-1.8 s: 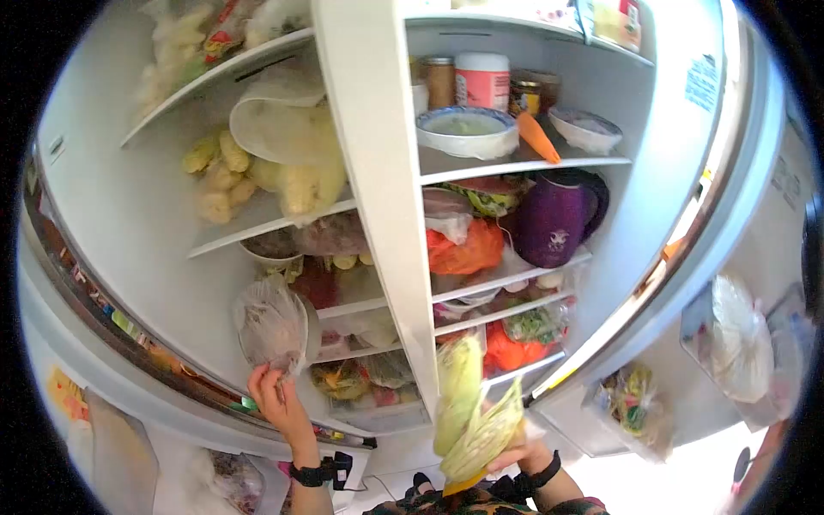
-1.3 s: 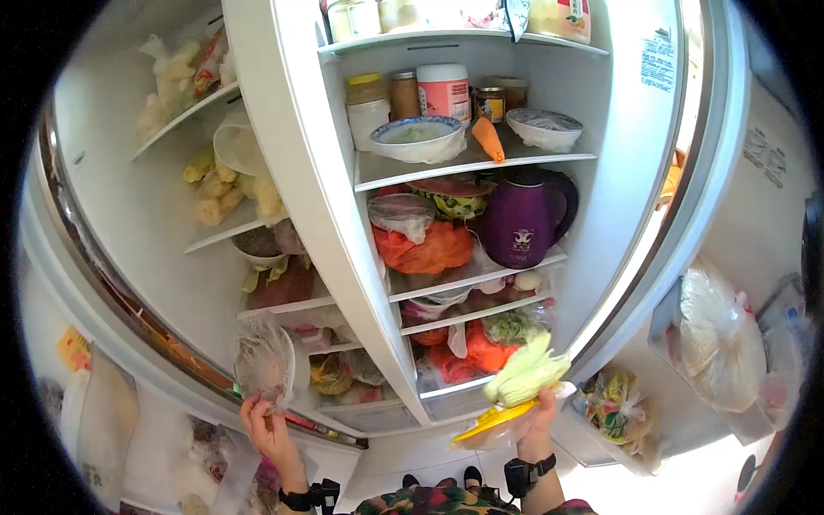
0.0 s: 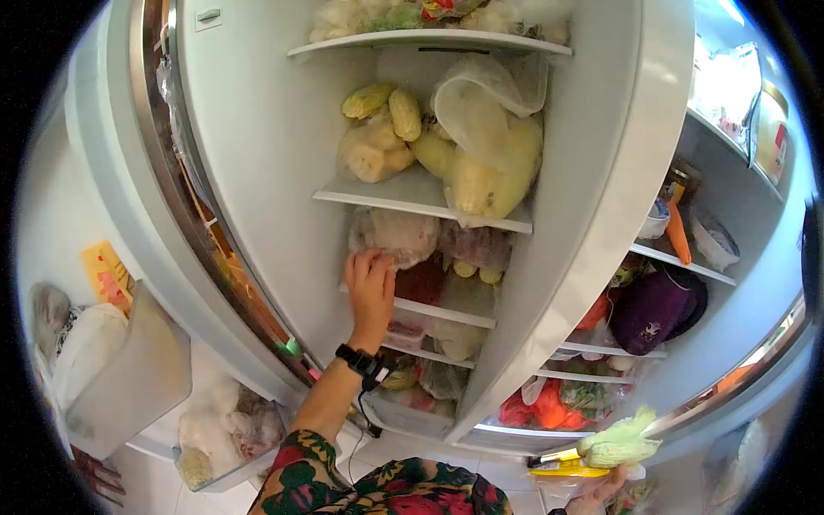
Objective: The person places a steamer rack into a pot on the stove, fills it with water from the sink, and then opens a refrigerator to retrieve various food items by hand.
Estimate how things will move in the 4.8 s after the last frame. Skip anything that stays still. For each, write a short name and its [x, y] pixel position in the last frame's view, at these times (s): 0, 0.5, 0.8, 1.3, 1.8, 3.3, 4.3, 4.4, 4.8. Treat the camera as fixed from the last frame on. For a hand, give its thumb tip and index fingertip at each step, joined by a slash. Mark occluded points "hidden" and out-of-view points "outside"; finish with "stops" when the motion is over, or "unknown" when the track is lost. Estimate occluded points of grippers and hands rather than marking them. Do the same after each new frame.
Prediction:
bowl wrapped in clear plastic: [393, 236] [388, 240] [399, 366] [505, 451] [564, 428] [453, 439] [510, 399] stops
two corn cobs with a yellow packet: [612, 447] [617, 445] [619, 444] [627, 462] [635, 475] [617, 448] [615, 482] [615, 471] [614, 440]
left hand: [391, 270]/[391, 261] [384, 276]/[381, 264] [370, 408]/[367, 399] [470, 476]/[473, 469] [526, 466]/[538, 458] [425, 463]/[424, 457] [503, 440]/[505, 427] [488, 452]/[490, 444] [380, 267]/[369, 245]
right hand: [624, 460]/[628, 435] [624, 466]/[631, 440] [629, 461]/[628, 436] [631, 478]/[628, 453] [639, 492]/[638, 468] [627, 466]/[625, 439] [622, 500]/[615, 498] [624, 485]/[616, 483] [618, 449]/[608, 439]

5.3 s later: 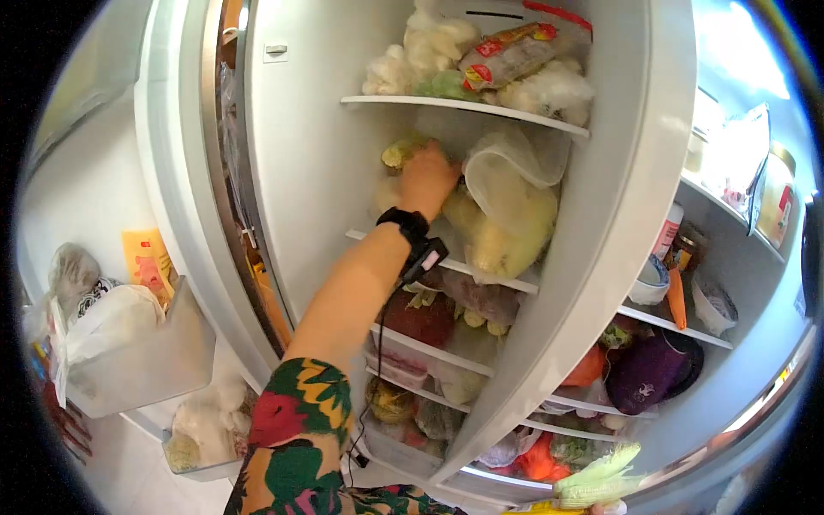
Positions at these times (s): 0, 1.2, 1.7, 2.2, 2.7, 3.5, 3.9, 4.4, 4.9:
two corn cobs with a yellow packet: [595, 483] [585, 498] [588, 500] [590, 490] [572, 470] [586, 499] [591, 511] [590, 499] [589, 498]
corn cob in smooth pale green husk: [402, 152] hidden hidden [397, 137] [402, 373] [621, 481] [607, 472] [584, 464] [568, 469]
corn cob with partly exposed kernels: hidden hidden hidden [407, 166] [448, 398] [614, 511] [605, 495] [582, 484] [582, 485]
left hand: [452, 168]/[435, 156] [439, 166]/[437, 145] [439, 181]/[432, 154] [392, 139]/[403, 139] [370, 378]/[431, 365] outside/[615, 492] [590, 512]/[595, 485] [570, 493]/[567, 473] outside/[563, 484]
right hand: [585, 496]/[586, 481] outside/[584, 497] outside/[581, 501] [601, 512]/[596, 481] [587, 499]/[582, 466] unknown

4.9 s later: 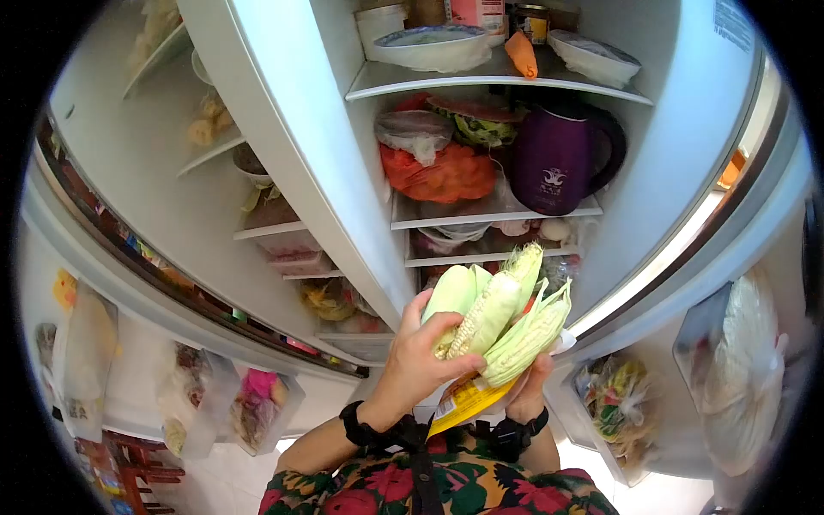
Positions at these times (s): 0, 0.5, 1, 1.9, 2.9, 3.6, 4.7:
two corn cobs with a yellow packet: [518, 332] [515, 337] [511, 332] [524, 332] [515, 334] [519, 334] [534, 337]
corn cob in smooth pale green husk: [449, 299] [487, 308] [469, 299] [488, 309] [485, 305] [509, 290] [537, 279]
corn cob with partly exposed kernels: [484, 317] [443, 308] [435, 294] [445, 297] [440, 286] [462, 299] [458, 321]
left hand: [482, 362]/[458, 320] [477, 354]/[455, 320] [459, 331]/[446, 305] [408, 289]/[431, 280] [448, 332]/[444, 291] [474, 355]/[447, 280] [439, 385]/[461, 301]
right hand: [539, 355]/[517, 317] [561, 354]/[519, 315] [560, 352]/[514, 321] [580, 352]/[542, 319] [558, 358]/[520, 319] [559, 358]/[521, 314] [553, 338]/[521, 304]

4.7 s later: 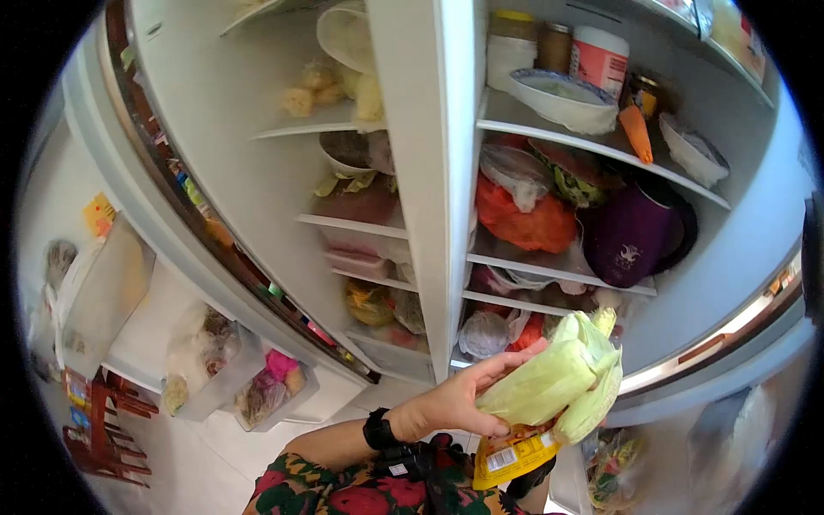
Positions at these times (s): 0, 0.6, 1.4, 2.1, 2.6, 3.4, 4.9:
two corn cobs with a yellow packet: [579, 399] [587, 395] [555, 379] [558, 381] [558, 387] [560, 394] [544, 391]
corn cob in smooth pale green husk: [597, 348] [568, 357] [545, 343] [549, 338] [542, 341] [532, 353] [517, 370]
corn cob with partly exposed kernels: [543, 377] [296, 187] [313, 97] stops
clear bag of pale food chunks: [313, 90] [313, 90] [329, 94] [323, 79] [258, 108] [259, 137] [329, 421]
left hand: [508, 431]/[542, 357] [289, 220]/[286, 179] [334, 50]/[322, 52] [306, 41]/[299, 41] [238, 65]/[242, 61] [225, 97]/[231, 94] [308, 380]/[302, 384]
right hand: [597, 404]/[576, 366] [606, 380]/[585, 346] [570, 339]/[551, 315] [567, 353]/[546, 325] [581, 402]/[561, 360] [587, 421]/[566, 381] [564, 390]/[536, 372]

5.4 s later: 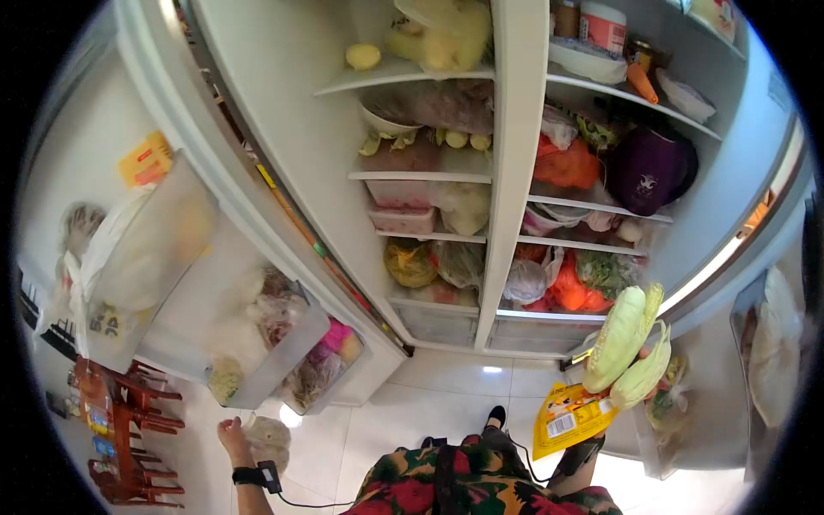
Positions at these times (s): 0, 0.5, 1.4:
two corn cobs with a yellow packet: [627, 368] [634, 377] [665, 399]
corn cob in smooth pale green husk: [614, 339] [623, 338] [654, 363]
clear bag of pale food chunks: [266, 442] [256, 398] [358, 436]
refrigerator door with bins and a long dark handle: [174, 251] [208, 225] [273, 207]
left hand: [234, 416]/[234, 419] [240, 363]/[237, 353] [345, 397]/[352, 393]
right hand: [625, 389]/[604, 372] [624, 403]/[608, 389] [664, 427]/[652, 406]

